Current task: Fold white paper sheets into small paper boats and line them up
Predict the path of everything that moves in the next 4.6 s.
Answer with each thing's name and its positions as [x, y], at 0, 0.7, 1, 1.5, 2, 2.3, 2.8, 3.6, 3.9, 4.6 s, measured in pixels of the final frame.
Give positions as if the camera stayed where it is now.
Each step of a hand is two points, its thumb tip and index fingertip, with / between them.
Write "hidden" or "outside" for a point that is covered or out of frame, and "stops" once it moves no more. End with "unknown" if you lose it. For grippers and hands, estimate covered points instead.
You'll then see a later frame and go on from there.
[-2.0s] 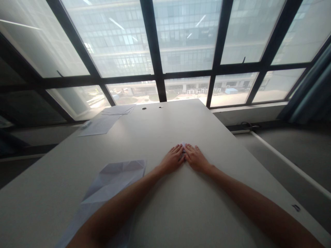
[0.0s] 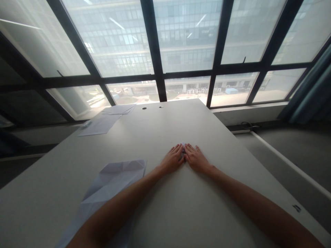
left hand: [184, 157]/[184, 146] [185, 156]/[183, 146] [185, 157]/[183, 147] [184, 157]/[183, 147] [185, 156]/[183, 146] [183, 153]/[182, 144] [182, 152]/[181, 142] [185, 152]/[182, 140] [185, 151]/[181, 138] [186, 153]/[183, 140]
right hand: [186, 155]/[183, 146] [185, 154]/[186, 146] [185, 156]/[183, 147] [185, 155]/[185, 146] [188, 153]/[187, 147] [186, 150]/[186, 146] [185, 151]/[187, 144] [185, 150]/[192, 137] [186, 149]/[195, 144] [186, 152]/[186, 150]

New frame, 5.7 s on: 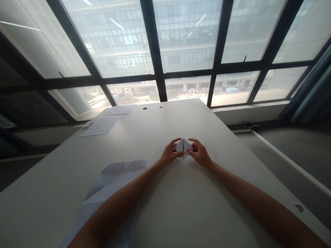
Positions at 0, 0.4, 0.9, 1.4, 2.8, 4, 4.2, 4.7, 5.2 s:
small folded white paper boat: [184, 148] [184, 152] [186, 155] [186, 156] [185, 156] [185, 151] [185, 150] [184, 147] [184, 144]
left hand: [185, 153]/[181, 139] [187, 154]/[186, 149] [187, 154]/[185, 155] [187, 154]/[183, 157] [185, 149]/[180, 155] [181, 145]/[179, 152] [179, 143]/[178, 150] [177, 142]/[178, 146] [175, 141]/[175, 142]
right hand: [188, 149]/[187, 141] [185, 151]/[186, 153] [186, 150]/[189, 154] [186, 149]/[190, 154] [186, 148]/[190, 154] [189, 145]/[192, 152] [191, 143]/[192, 149] [194, 140]/[192, 145] [197, 139]/[196, 142]

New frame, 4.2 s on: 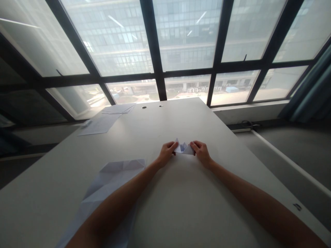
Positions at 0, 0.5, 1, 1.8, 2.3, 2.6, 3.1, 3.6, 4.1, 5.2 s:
small folded white paper boat: [184, 149] [183, 146] [183, 144] [183, 141] [182, 148] [184, 151] [180, 148] [179, 147] [179, 148] [175, 145]
left hand: [179, 142]/[177, 149] [177, 141]/[177, 145] [174, 140]/[174, 141] [177, 143]/[174, 135] [179, 144]/[178, 142] [183, 150]/[183, 148] [179, 144]/[180, 144] [179, 145]/[180, 143] [178, 144]/[179, 142] [167, 137]/[169, 137]
right hand: [191, 142]/[191, 148] [193, 140]/[191, 145] [196, 139]/[195, 141] [195, 140]/[195, 141] [186, 149]/[184, 149] [184, 151]/[187, 155] [183, 155]/[183, 158] [182, 156]/[182, 157] [182, 154]/[182, 157] [184, 151]/[184, 156]

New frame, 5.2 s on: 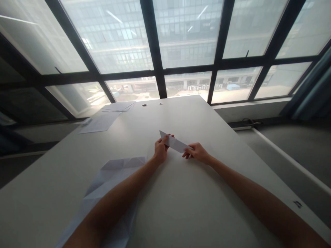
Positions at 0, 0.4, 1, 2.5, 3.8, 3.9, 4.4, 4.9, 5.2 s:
small folded white paper boat: [175, 143] [175, 145] [179, 140] [185, 147] [184, 145] [184, 145] [183, 145] [183, 145] [174, 133]
left hand: [167, 135]/[169, 135] [160, 133]/[162, 134] [177, 140]/[181, 140] [182, 147]/[184, 147] [180, 145]/[182, 142] [181, 145]/[181, 143] [178, 147]/[180, 144] [176, 142]/[176, 137] [164, 139]/[164, 135]
right hand: [184, 149]/[184, 154] [185, 150]/[185, 156] [185, 149]/[183, 143] [191, 146]/[191, 146] [188, 146]/[187, 143] [188, 144]/[188, 142] [191, 146]/[191, 145] [190, 145]/[192, 144] [180, 134]/[182, 133]

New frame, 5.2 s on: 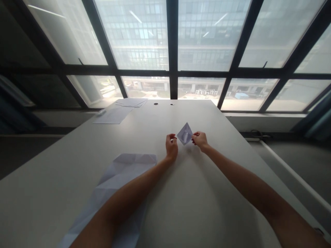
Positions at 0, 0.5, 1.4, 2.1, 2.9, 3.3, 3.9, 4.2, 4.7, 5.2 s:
small folded white paper boat: [185, 134] [175, 126] stops
creased white paper sheet: [119, 189] [119, 189] [122, 202] [137, 188] [198, 173] [201, 171] [205, 167] [205, 167] [205, 165] [206, 163]
left hand: [175, 139]/[175, 135] [174, 140]/[173, 137] [144, 136]/[146, 134] [145, 122]/[149, 118] [200, 163]/[200, 153] [196, 159]/[195, 149] [199, 164]/[198, 150] [199, 164]/[198, 151] [198, 161]/[197, 148] [198, 163]/[197, 148]
right hand: [190, 137]/[192, 136] [180, 127]/[181, 128] [149, 161]/[154, 159] [165, 146]/[168, 152] [202, 151]/[201, 143] [203, 152]/[202, 145] [207, 149]/[207, 142] [207, 148]/[207, 142] [202, 154]/[201, 146] [204, 161]/[202, 148]

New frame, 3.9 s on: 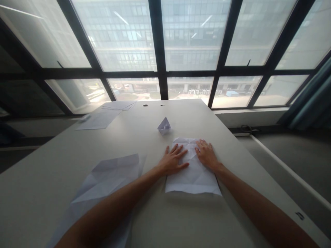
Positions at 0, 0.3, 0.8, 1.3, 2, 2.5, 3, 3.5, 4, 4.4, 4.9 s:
creased white paper sheet: [191, 167] [191, 167] [191, 164] [191, 163] [192, 163] [190, 162] [190, 163] [190, 157] [188, 150] [191, 154] [192, 160]
left hand: [188, 164]/[187, 150] [188, 164]/[187, 151] [187, 162]/[186, 148] [187, 163]/[186, 148] [187, 162]/[186, 148] [185, 159]/[184, 151] [186, 160]/[186, 149] [181, 150]/[180, 150] [173, 141]/[170, 136] [180, 150]/[183, 149] [190, 165]/[191, 152]
right hand: [196, 148]/[196, 141] [197, 147]/[197, 141] [191, 153]/[190, 146] [194, 161]/[191, 147] [193, 161]/[192, 147] [194, 158]/[192, 150] [193, 160]/[191, 150] [199, 149]/[201, 150] [201, 145]/[201, 144] [201, 150]/[202, 142] [197, 153]/[191, 143]

